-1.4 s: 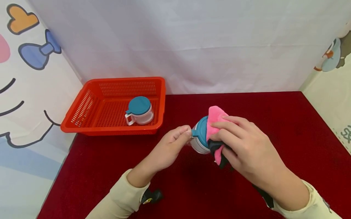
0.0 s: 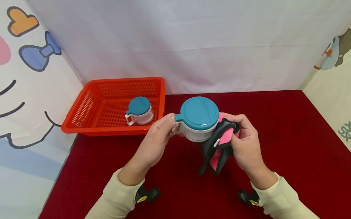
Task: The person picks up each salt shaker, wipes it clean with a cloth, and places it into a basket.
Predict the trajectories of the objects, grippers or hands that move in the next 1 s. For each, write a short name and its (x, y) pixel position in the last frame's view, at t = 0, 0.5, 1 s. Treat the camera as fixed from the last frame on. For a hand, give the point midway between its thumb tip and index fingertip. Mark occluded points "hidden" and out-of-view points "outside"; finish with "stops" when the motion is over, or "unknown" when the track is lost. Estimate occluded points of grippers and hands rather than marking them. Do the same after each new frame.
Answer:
pink and dark gray cloth: (222, 141) (227, 133) hidden

